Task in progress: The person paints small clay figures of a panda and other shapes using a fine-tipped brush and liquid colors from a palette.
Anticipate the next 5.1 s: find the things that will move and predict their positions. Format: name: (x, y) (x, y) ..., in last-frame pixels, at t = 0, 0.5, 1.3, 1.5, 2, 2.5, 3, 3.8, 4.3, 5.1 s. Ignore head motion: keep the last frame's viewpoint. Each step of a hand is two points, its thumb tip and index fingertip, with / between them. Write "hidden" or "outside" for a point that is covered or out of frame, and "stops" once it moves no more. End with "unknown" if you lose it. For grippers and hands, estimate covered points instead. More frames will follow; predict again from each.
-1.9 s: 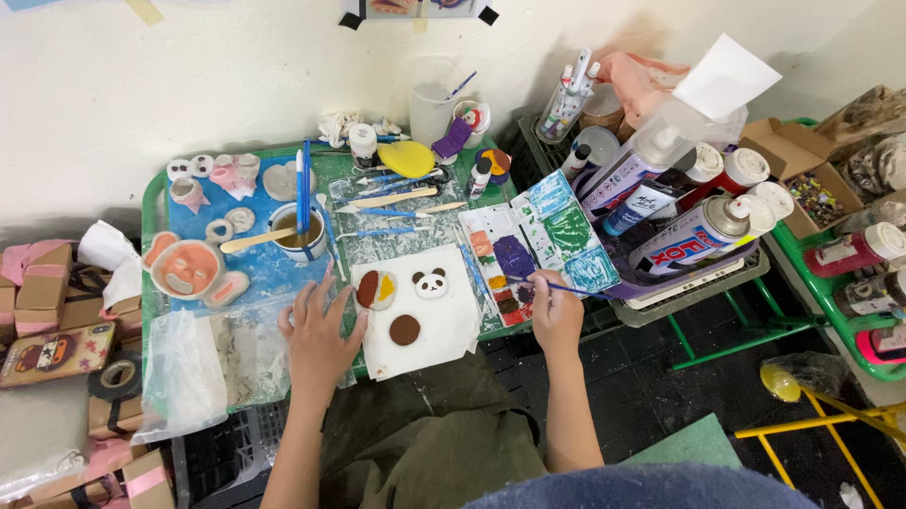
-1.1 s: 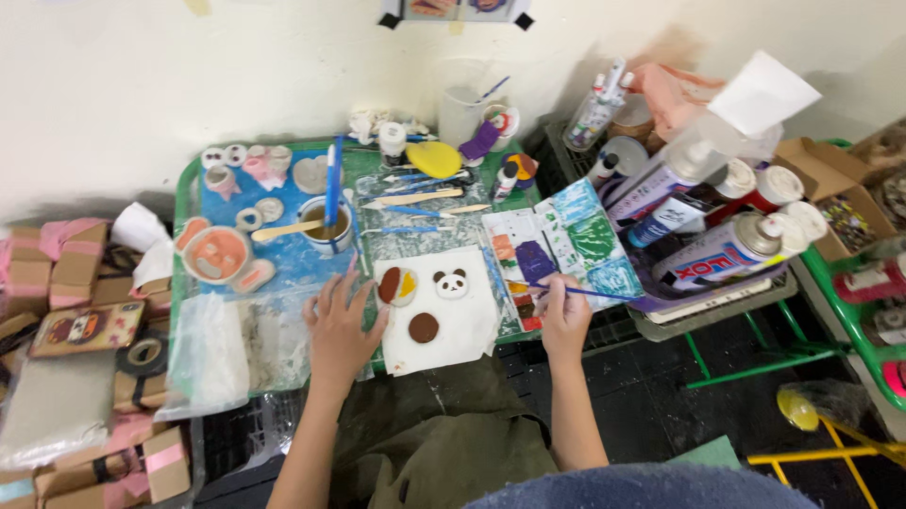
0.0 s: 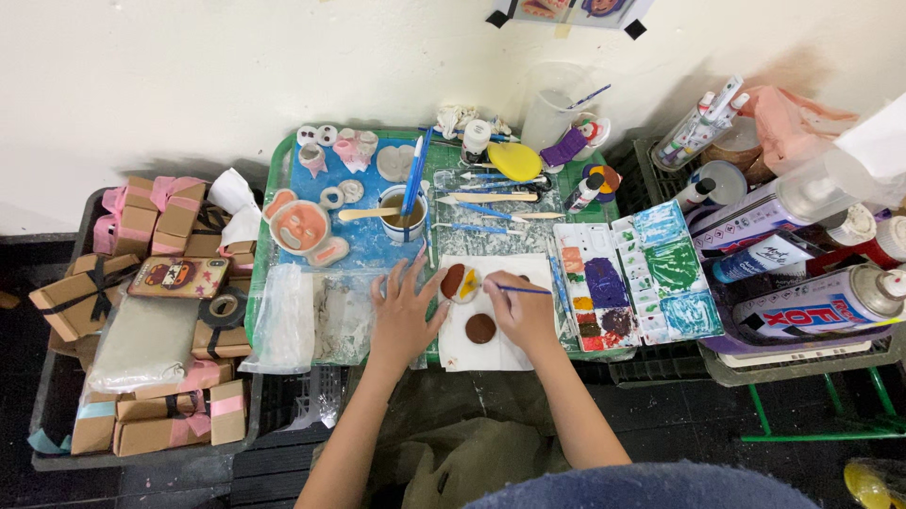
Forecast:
blue fine-tipped paintbrush: (512, 288) (513, 272) (509, 280) (527, 265) (522, 282) (521, 285) (688, 339) (688, 348) (690, 349) (664, 339)
right hand: (490, 279)/(488, 281) (493, 266)/(490, 271) (481, 284)/(477, 288) (496, 266)/(493, 270) (495, 282)/(492, 284) (498, 283)/(494, 285) (701, 331)/(679, 332) (690, 334)/(668, 333) (690, 334)/(669, 334) (645, 320)/(633, 319)

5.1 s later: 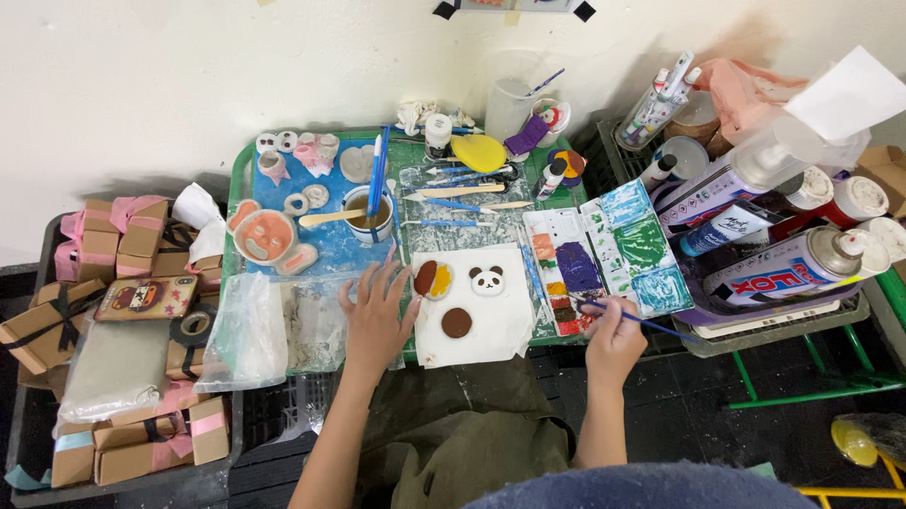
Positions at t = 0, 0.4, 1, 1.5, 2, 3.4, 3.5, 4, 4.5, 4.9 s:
blue fine-tipped paintbrush: (634, 318) (626, 303) (627, 305) (622, 290) (622, 294) (620, 315) (626, 310) (611, 305) (621, 290) (614, 308)
right hand: (615, 301)/(604, 301) (599, 289)/(594, 288) (606, 291)/(595, 291) (608, 279)/(594, 289) (615, 282)/(599, 286) (592, 297)/(582, 296) (610, 294)/(598, 292) (589, 289)/(584, 290) (610, 279)/(593, 288) (594, 292)/(583, 289)

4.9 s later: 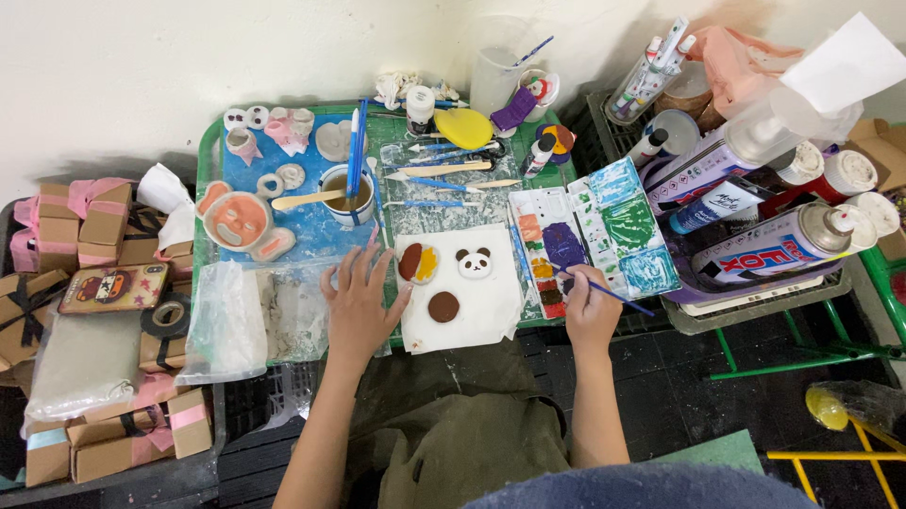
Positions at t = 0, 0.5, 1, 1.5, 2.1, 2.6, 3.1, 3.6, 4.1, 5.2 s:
blue fine-tipped paintbrush: (603, 288) (584, 308) (618, 298) (604, 282) (607, 269) (607, 281) (594, 298) (617, 302) (609, 294) (610, 276)
right hand: (583, 272)/(572, 270) (565, 281)/(560, 280) (599, 280)/(587, 277) (580, 270)/(571, 272) (590, 261)/(574, 268) (602, 270)/(588, 270) (577, 277)/(568, 276) (588, 285)/(583, 282) (583, 278)/(580, 276) (586, 264)/(578, 271)

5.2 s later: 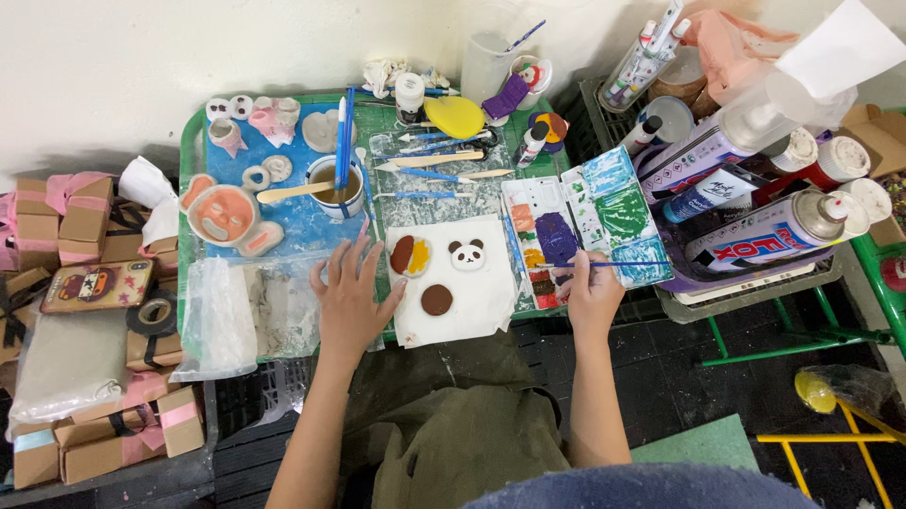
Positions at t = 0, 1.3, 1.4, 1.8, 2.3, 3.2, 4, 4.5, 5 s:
blue fine-tipped paintbrush: (603, 264) (588, 286) (585, 292) (619, 290) (572, 313) (479, 310) (475, 303) (473, 285) (473, 285)
left hand: (402, 283)/(377, 248) (402, 282)/(377, 249) (402, 282)/(377, 249) (401, 281)/(377, 247) (400, 279)/(375, 244) (462, 332)/(451, 334) (461, 330)/(443, 321) (261, 244)/(241, 230) (281, 116)/(279, 103)
right hand: (579, 253)/(571, 260) (563, 266)/(563, 266) (562, 271)/(562, 269) (602, 274)/(597, 273) (553, 280)/(554, 280) (491, 306)/(491, 295) (481, 307)/(493, 292) (488, 262)/(500, 245) (514, 214)/(514, 204)

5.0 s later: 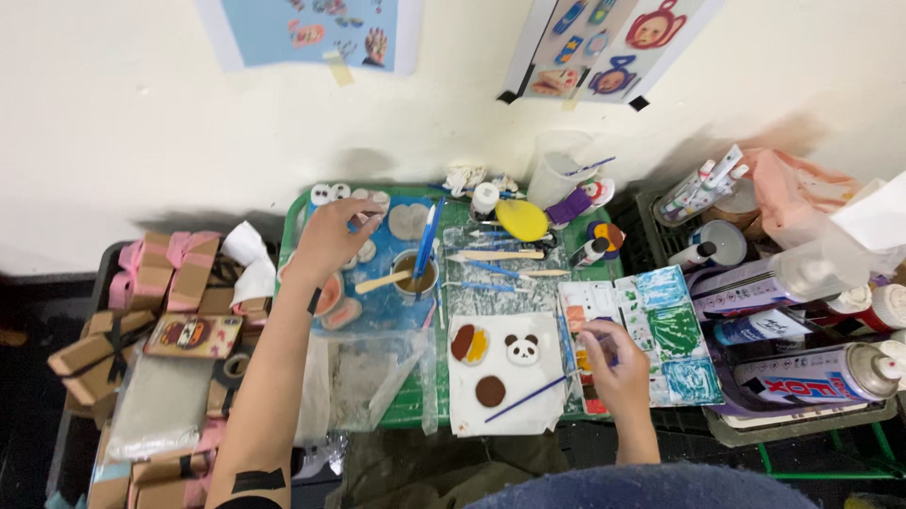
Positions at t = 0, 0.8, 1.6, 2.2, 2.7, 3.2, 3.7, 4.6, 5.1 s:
small white paint bottle with black label: (484, 202) (520, 199) (533, 443) (692, 382) (636, 350) (565, 361) (505, 385) (603, 402) (679, 390)
left hand: (381, 221)/(381, 209) (335, 296)/(320, 276) (528, 428)/(530, 450) (490, 385)/(488, 339) (386, 409)/(403, 311) (432, 399)/(423, 315) (457, 385)/(444, 295) (431, 345)/(489, 315) (418, 359)/(452, 301)
right hand: (579, 333)/(580, 322) (523, 209)/(539, 191) (550, 453)/(554, 423) (664, 371)/(652, 358) (675, 355)/(657, 353) (572, 357)/(555, 352) (529, 356)/(523, 340) (586, 389)/(591, 356) (635, 365)/(634, 334)

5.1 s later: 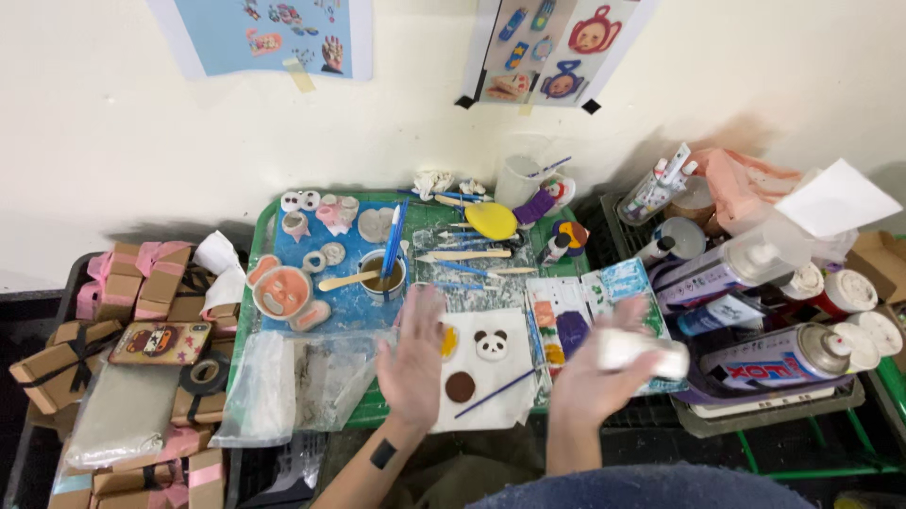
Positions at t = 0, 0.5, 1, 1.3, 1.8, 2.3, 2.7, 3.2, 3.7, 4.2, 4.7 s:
small white paint bottle with black label: (637, 353) (526, 352) (570, 339) (559, 348) (492, 362) (513, 368) (515, 411) (544, 350) (543, 353) (509, 385) (542, 364)
left hand: (385, 332)/(420, 280) (383, 333)/(388, 294) (446, 364)/(456, 309) (420, 367)/(441, 308) (493, 395)/(484, 338) (519, 389)/(507, 360) (527, 426)/(543, 414) (519, 369)/(512, 323) (469, 318)/(507, 301) (518, 403)/(526, 394) (555, 392)/(543, 347)
right hand: (596, 332)/(597, 305) (515, 364)/(524, 338) (593, 335)/(581, 323) (566, 343)/(554, 337) (515, 363)/(505, 344) (532, 340)/(522, 348) (527, 406)/(528, 381) (554, 355)/(559, 331) (555, 347)/(547, 333) (525, 375)/(523, 354) (572, 375)/(570, 346)

